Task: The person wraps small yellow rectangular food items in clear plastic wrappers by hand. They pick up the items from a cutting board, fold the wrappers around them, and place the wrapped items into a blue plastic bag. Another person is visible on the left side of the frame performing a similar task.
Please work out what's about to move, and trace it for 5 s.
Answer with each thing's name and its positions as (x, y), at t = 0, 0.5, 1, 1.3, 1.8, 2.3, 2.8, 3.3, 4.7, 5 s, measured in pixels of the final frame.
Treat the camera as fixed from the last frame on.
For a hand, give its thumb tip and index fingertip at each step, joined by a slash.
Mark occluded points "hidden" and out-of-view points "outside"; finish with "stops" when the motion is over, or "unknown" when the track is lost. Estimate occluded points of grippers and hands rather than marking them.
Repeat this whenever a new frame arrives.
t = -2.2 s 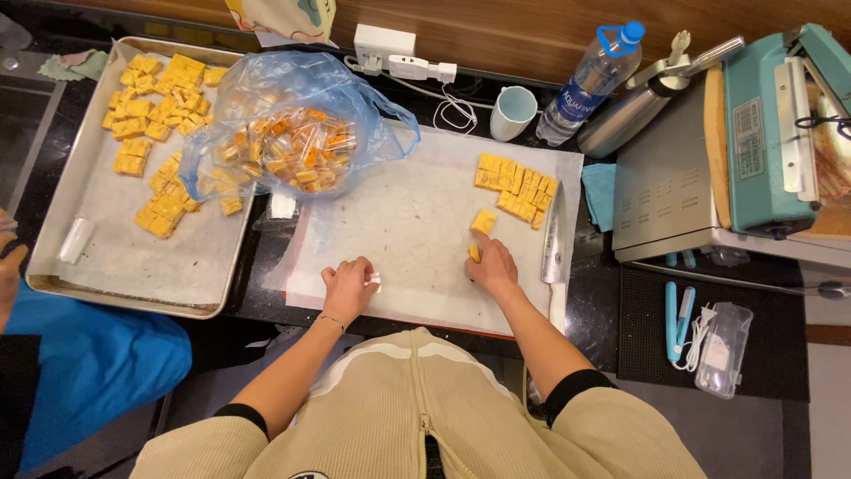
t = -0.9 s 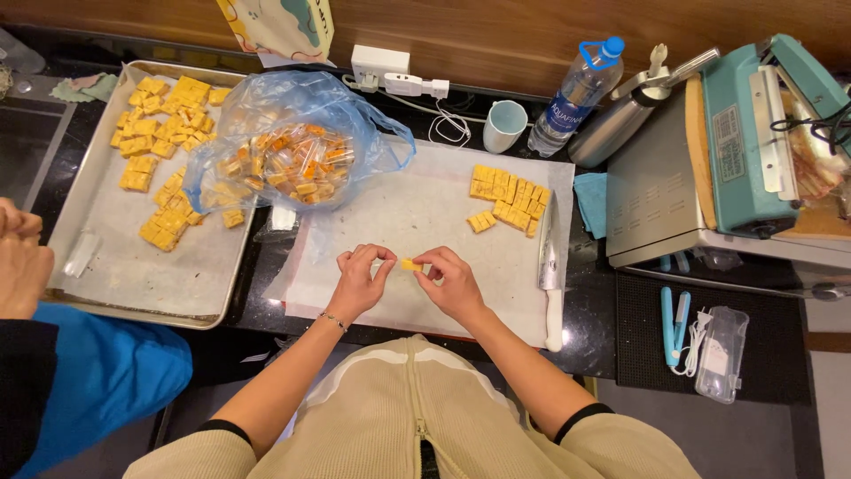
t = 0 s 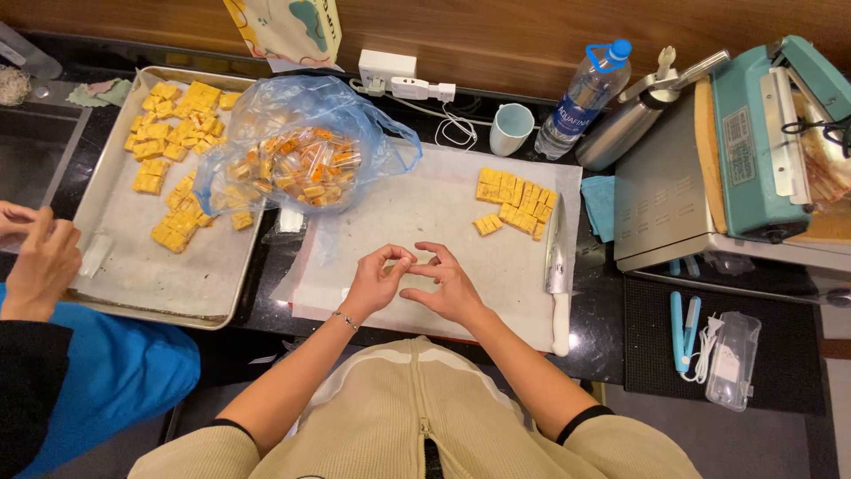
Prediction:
yellow rectangular food piece: (487, 224) (487, 224) (487, 224) (486, 226) (472, 247) (476, 258) (470, 266) (473, 258) (414, 276) (406, 284)
yellow rectangular food piece: (480, 226) (480, 226) (480, 226) (482, 228) (468, 244) (459, 249) stops
clear plastic wrapper: hidden (374, 293) (374, 293) (374, 293) (374, 293) (374, 293) (374, 293) (374, 293) (383, 280) (395, 276)
left hand: (407, 257)/(410, 256) (311, 168)/(300, 148) (375, 301)/(376, 297) (374, 301)/(375, 295) (374, 301)/(374, 295) (374, 301)/(374, 295) (373, 301)/(373, 296) (375, 300)/(374, 297) (385, 280)/(386, 279) (396, 272)/(396, 273)
right hand: (402, 295)/(402, 270) (456, 265)/(457, 257) (480, 238)/(488, 217) (492, 238)/(493, 225) (468, 262)/(476, 237) (470, 265)/(476, 242) (470, 273)/(474, 262) (474, 265)/(477, 252) (417, 281)/(425, 268) (413, 284)/(415, 272)

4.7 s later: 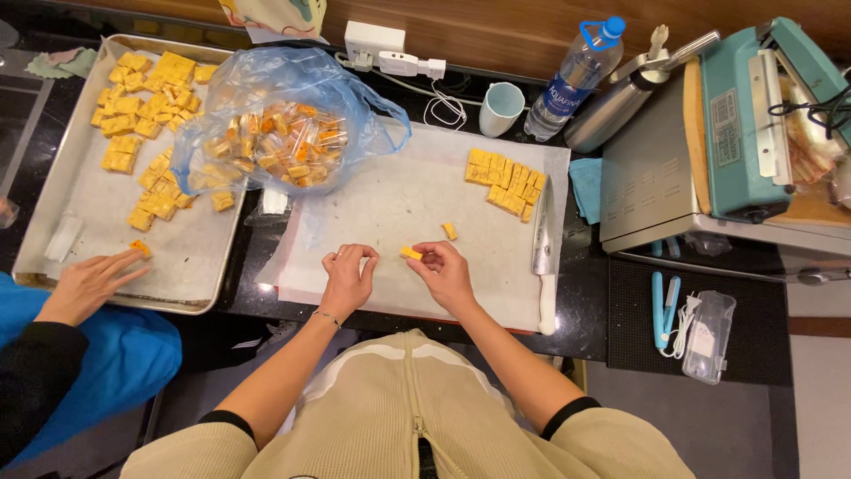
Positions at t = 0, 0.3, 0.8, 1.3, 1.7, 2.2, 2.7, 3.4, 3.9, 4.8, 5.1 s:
yellow rectangular food piece: (411, 253) (404, 258) (406, 254) (401, 248) (394, 247) hidden hidden hidden hidden hidden hidden
yellow rectangular food piece: (455, 308) (455, 308) (455, 308) (455, 308) (455, 308) (455, 308) (459, 305) (464, 281) (457, 292) (415, 250) (419, 251)
clear plastic wrapper: (374, 259) (387, 255) (400, 253) (403, 248) (397, 247) hidden hidden hidden hidden hidden hidden
clear plastic wrapper: hidden hidden hidden hidden hidden (363, 268) (363, 268) (363, 268) (370, 270) (410, 241) (419, 242)
left hand: (374, 260)/(376, 260) (386, 252)/(387, 253) (397, 252)/(398, 254) (404, 246)/(409, 243) (407, 251)/(405, 241) (317, 165)/(274, 149) (362, 281)/(361, 276) (364, 278)/(365, 278) (362, 275)/(364, 274) (398, 245)/(399, 247) (401, 242)/(402, 244)
right hand: (408, 261)/(415, 247) (403, 264)/(406, 251) (401, 262)/(414, 249) (395, 274)/(398, 255) (410, 241)/(409, 244) (444, 248)/(448, 252) (460, 313)/(462, 302) (462, 295)/(467, 281) (452, 296)/(461, 290) (415, 260)/(415, 247) (424, 258)/(419, 248)

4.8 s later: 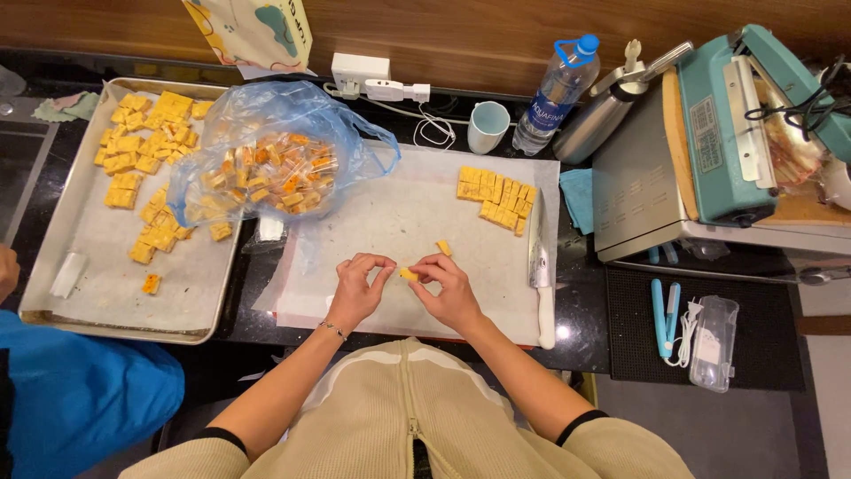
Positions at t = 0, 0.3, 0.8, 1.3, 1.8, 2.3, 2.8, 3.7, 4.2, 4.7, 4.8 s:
yellow rectangular food piece: (444, 247) (444, 247) (444, 247) (444, 247) (442, 248) (440, 249) (446, 257) (399, 272) (399, 270) (385, 265) hidden
clear plastic wrapper: (395, 270) (404, 270) (414, 271) (407, 266) hidden hidden hidden hidden hidden hidden hidden
clear plastic wrapper: hidden hidden hidden hidden (350, 300) (350, 300) (362, 296) (379, 271) (393, 272) (388, 267) hidden
left hand: (393, 269)/(394, 271) (396, 266)/(397, 268) (404, 270)/(407, 271) (412, 258)/(416, 255) (346, 215)/(350, 214) (354, 296)/(351, 291) (360, 303)/(361, 300) (377, 267)/(378, 267) (388, 269)/(390, 269) (393, 259)/(394, 257) (371, 239)/(373, 237)
right hand: (409, 283)/(409, 271) (418, 281)/(413, 271) (416, 277)/(417, 262) (402, 283)/(404, 269) (440, 238)/(436, 250) (434, 262)/(450, 247) (444, 266)/(450, 259) (403, 281)/(404, 268) (399, 278)/(408, 269) (391, 293)/(389, 268) (403, 276)/(406, 257)

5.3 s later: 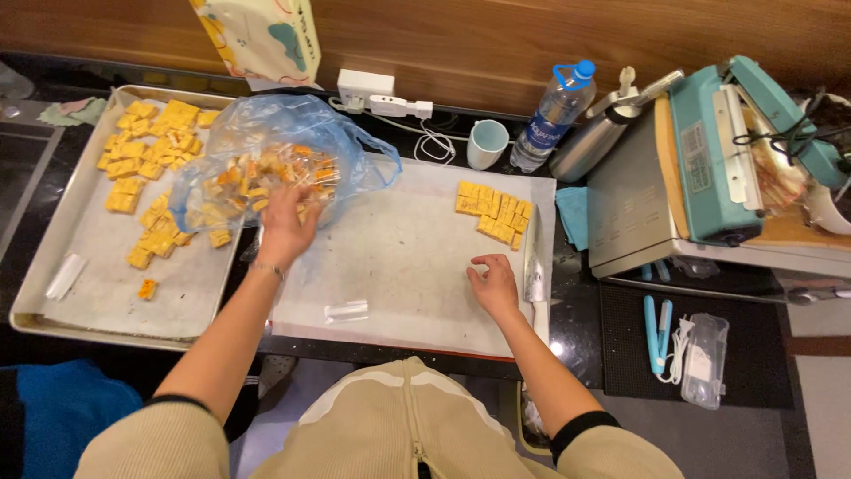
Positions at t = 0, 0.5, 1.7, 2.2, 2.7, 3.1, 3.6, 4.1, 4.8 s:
yellow rectangular food piece: (516, 241) hidden (482, 271) (456, 278) (431, 272) (413, 269) (414, 280) (414, 278) hidden
clear plastic wrapper: (347, 311) (347, 311) (347, 311) (347, 311) (373, 291) (397, 273) (404, 280) (409, 278) hidden
left hand: (318, 207)/(311, 190) (356, 315)/(356, 306) (360, 314)/(362, 307) (360, 312)/(360, 310) (375, 294)/(373, 293) (395, 275)/(395, 277) (400, 280)/(401, 281) (405, 275)/(407, 277) (365, 237)/(367, 236)
right hand: (469, 272)/(473, 264) (511, 241)/(525, 230) (481, 282)/(485, 272) (453, 288)/(459, 280) (430, 280)/(436, 271) (417, 275)/(416, 266) (419, 284)/(417, 272) (412, 285)/(420, 277) (414, 282)/(416, 262)

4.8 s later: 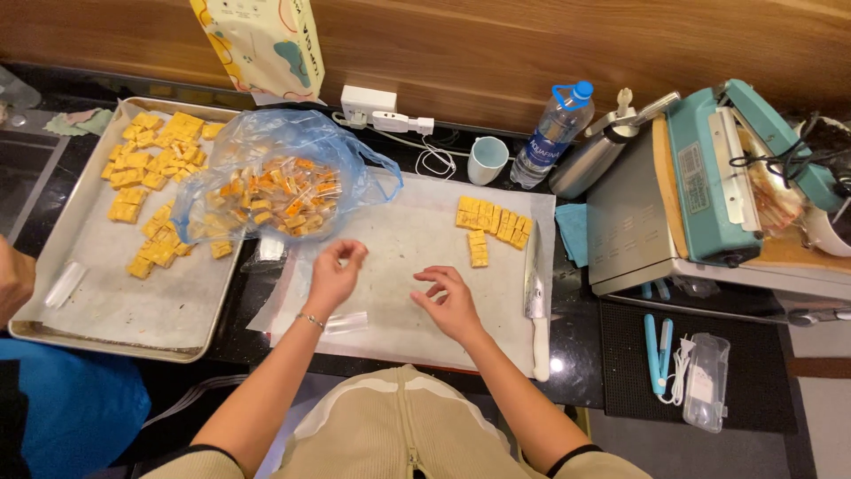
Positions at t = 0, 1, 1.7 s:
yellow rectangular food piece: (479, 262) (461, 271) (465, 294)
yellow rectangular food piece: (479, 253) (464, 265) (458, 279)
left hand: (365, 250)/(366, 249) (364, 328)/(360, 322) (360, 327)/(357, 324)
right hand: (412, 295)/(415, 276) (458, 279)/(466, 261) (466, 299)/(471, 290)

